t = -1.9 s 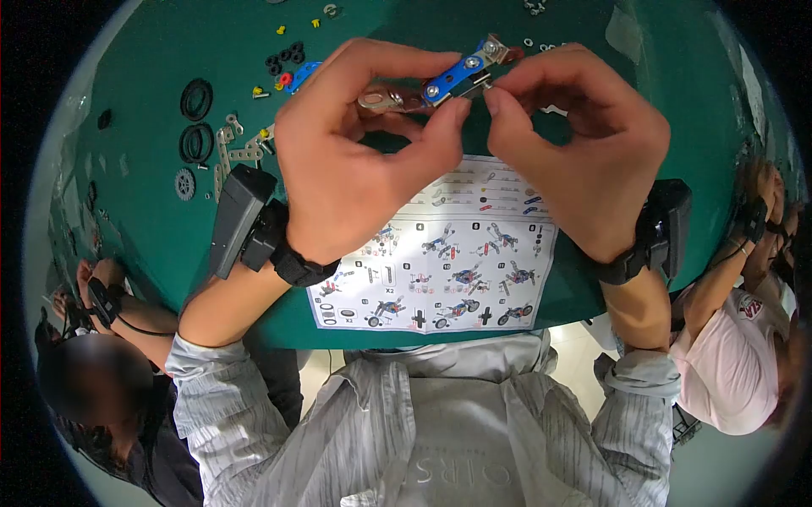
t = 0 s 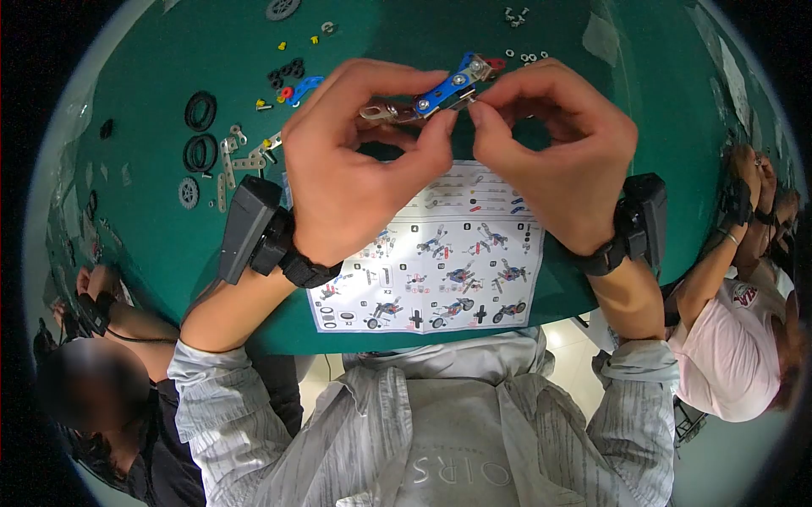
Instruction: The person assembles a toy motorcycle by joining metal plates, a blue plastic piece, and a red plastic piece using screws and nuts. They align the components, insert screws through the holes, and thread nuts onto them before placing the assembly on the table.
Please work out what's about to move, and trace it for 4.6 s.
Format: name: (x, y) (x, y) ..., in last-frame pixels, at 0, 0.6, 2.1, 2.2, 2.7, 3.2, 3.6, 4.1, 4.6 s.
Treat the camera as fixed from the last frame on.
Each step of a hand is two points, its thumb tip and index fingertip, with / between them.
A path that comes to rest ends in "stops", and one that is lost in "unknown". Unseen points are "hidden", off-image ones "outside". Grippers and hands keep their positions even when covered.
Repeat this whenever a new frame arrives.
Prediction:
metal, blue and red plate assembly: hidden (437, 93) (441, 96) (441, 96) (444, 101) (446, 103) (448, 103) (451, 102) (456, 102)
short metal plate with screw: (462, 98) (460, 96) (464, 98) (464, 99) (466, 105) (468, 107) (468, 108) (475, 105) (477, 105)

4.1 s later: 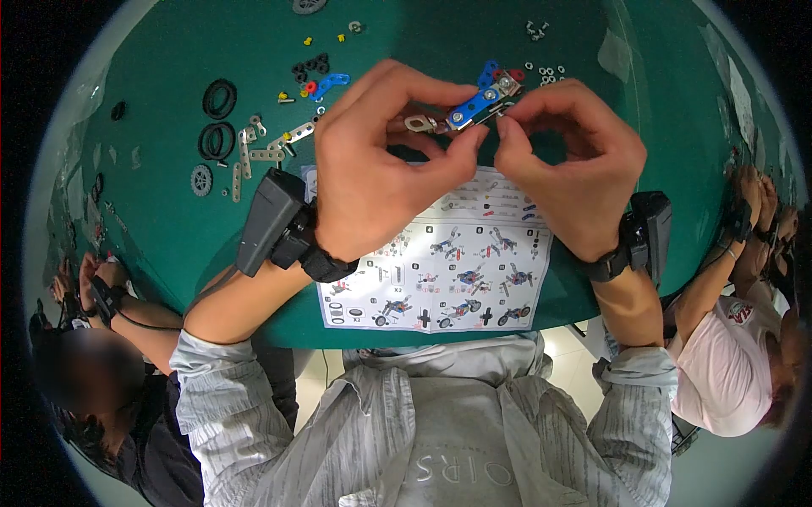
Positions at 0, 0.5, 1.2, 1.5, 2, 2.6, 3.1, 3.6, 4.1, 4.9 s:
metal, blue and red plate assembly: (473, 106) (477, 107) (477, 99) (481, 98) (488, 114) (423, 47) (416, 67) stops
short metal plate with screw: (496, 110) (498, 111) (499, 109) (505, 109) (512, 107) (521, 105) (512, 114) (491, 143) (487, 143) (504, 148)
left hand: (461, 135)/(458, 89) (462, 135)/(460, 90) (470, 135)/(461, 87) (472, 133)/(463, 85) (477, 146)/(469, 105) (384, 89)/(401, 56) (237, 58)/(245, 26) (271, 83)/(270, 72) (279, 88)/(283, 75) (369, 119)/(367, 100)
right hand: (506, 126)/(516, 106) (505, 124)/(517, 103) (509, 119)/(525, 100) (509, 119)/(527, 88) (498, 131)/(506, 107) (543, 104)/(535, 81) (536, 121)/(532, 97) (517, 147)/(510, 125) (513, 152)/(506, 127) (515, 167)/(518, 141)

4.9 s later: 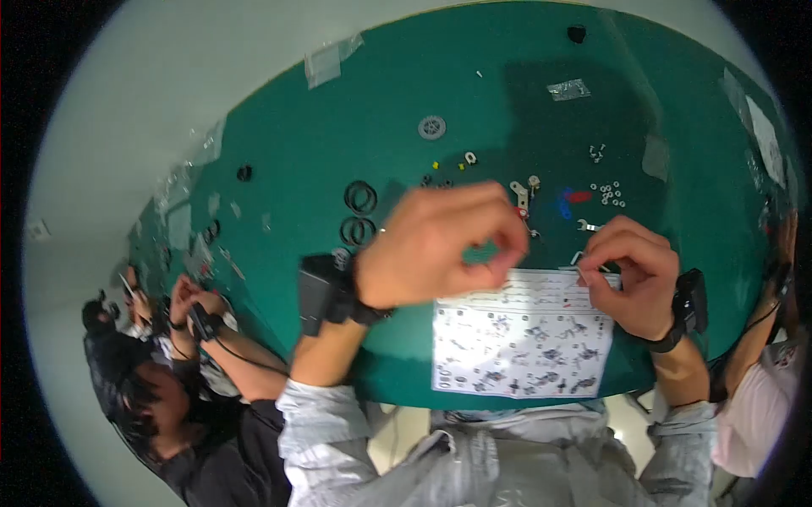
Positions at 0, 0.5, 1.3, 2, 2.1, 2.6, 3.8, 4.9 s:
short metal plate with screw: (577, 267) (567, 284) (556, 280) (560, 271) (562, 273) (570, 277) (574, 267) (570, 278)
left hand: (500, 252)/(503, 243) (552, 276)/(559, 263) (545, 277)/(544, 269) (553, 275)/(549, 269) (551, 271)/(549, 264) (551, 280)/(556, 270) (554, 279)/(563, 267) (555, 289)/(557, 276)
right hand: (584, 278)/(586, 264) (574, 296)/(580, 288) (572, 287)/(571, 274) (571, 279)/(570, 269) (574, 277)/(574, 265) (575, 287)/(579, 278) (578, 272)/(584, 267) (576, 282)/(586, 277)

